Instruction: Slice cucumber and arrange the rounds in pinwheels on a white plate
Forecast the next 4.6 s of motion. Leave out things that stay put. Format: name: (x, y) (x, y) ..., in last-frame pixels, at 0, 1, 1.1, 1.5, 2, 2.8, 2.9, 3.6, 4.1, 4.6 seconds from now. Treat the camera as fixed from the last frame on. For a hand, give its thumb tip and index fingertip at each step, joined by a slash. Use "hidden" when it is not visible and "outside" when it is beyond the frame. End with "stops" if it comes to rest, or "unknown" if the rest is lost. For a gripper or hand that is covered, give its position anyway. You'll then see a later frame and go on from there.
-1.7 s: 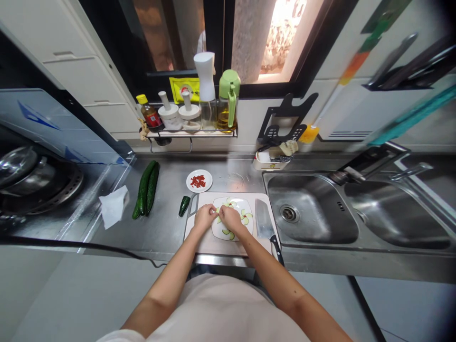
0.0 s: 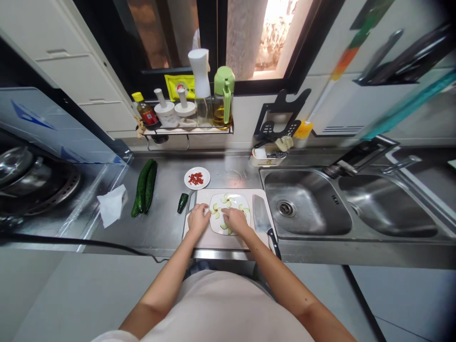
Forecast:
left hand: (209, 211)/(209, 208) (214, 215)/(214, 211) (218, 218)/(217, 215) (225, 228)/(224, 225) (225, 227)/(224, 225) (208, 224)/(205, 218) (211, 224)/(208, 218) (215, 224)/(210, 214) (209, 232)/(202, 214) (211, 235)/(204, 216)
right hand: (226, 215)/(223, 213) (234, 216)/(231, 213) (234, 218)/(232, 217) (231, 224)/(230, 226) (230, 223)/(229, 226) (247, 233)/(249, 225) (244, 231)/(247, 225) (246, 225)/(249, 223) (249, 231)/(249, 225) (247, 230)/(246, 220)

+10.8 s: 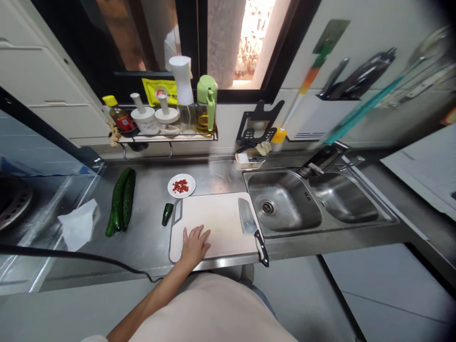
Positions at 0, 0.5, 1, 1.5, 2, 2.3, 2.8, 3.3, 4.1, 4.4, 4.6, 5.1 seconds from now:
empty white square plate: hidden hidden (324, 245) (248, 202) (224, 186) (220, 183) stops
left hand: (207, 242)/(210, 230) (207, 242)/(210, 231) (211, 237)/(212, 230) (237, 216)/(233, 212) (212, 196)/(210, 192) (209, 192)/(207, 188) (208, 193)/(207, 188) (208, 193)/(207, 187) (198, 198)/(196, 195) (169, 208)/(165, 203) (168, 212)/(163, 206) (172, 210)/(168, 205)

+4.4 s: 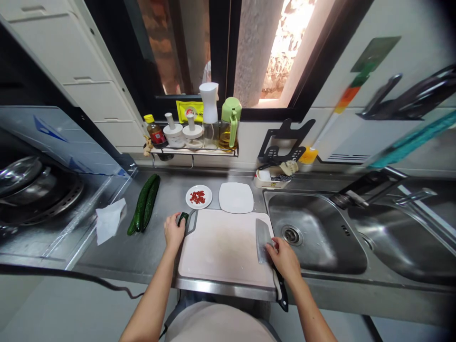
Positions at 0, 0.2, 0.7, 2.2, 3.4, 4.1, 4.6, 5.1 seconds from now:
black-handled kitchen knife: (268, 256) (268, 255) (269, 254) (272, 251) (230, 242) (233, 252) (233, 253) (230, 248)
short cucumber piece: (181, 220) (181, 221) (182, 219) (220, 244) stops
left hand: (183, 218)/(180, 213) (181, 222)/(177, 215) (186, 221)/(183, 215) (221, 246)/(225, 239) stops
right hand: (269, 244)/(271, 240) (269, 253)/(273, 248) (270, 257)/(274, 251) (271, 250)/(268, 247) (237, 254)/(237, 252) (241, 264)/(239, 264) (242, 267)/(240, 266) (238, 260)/(237, 259)

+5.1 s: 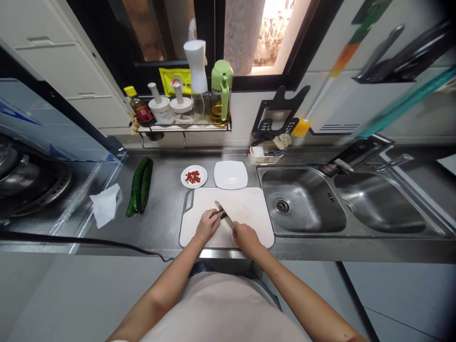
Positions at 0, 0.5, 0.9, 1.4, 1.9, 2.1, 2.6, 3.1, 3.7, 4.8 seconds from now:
right hand: (236, 229)/(235, 229) (234, 227)/(233, 227) (237, 233)/(236, 233) (235, 230)/(233, 229) (236, 231)/(233, 230) (239, 237)/(237, 236) (230, 223)/(228, 222) (232, 227)/(230, 225) (234, 230)/(232, 228) (240, 238)/(237, 236)

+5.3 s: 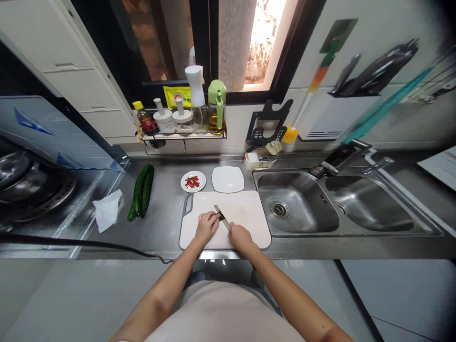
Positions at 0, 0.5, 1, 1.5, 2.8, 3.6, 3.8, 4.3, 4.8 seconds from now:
black-handled kitchen knife: (226, 222) (221, 212) (226, 214) (236, 218) (247, 220) (246, 219) (245, 217) (235, 213) (228, 213)
thin cucumber round: hidden hidden hidden (222, 210) (202, 201) (199, 196) stops
left hand: (217, 220)/(220, 216) (217, 219)/(220, 215) (217, 220)/(219, 214) (208, 216)/(206, 210) (201, 201)/(199, 202) (198, 198)/(198, 197) (198, 198)/(199, 198) (207, 208)/(209, 207) (218, 223)/(219, 217)
right hand: (233, 231)/(231, 229) (227, 222)/(225, 219) (237, 222)/(235, 222) (243, 223)/(243, 218) (254, 226)/(253, 220) (251, 222)/(251, 219) (250, 222)/(250, 219) (240, 221)/(240, 224) (233, 222)/(234, 223)

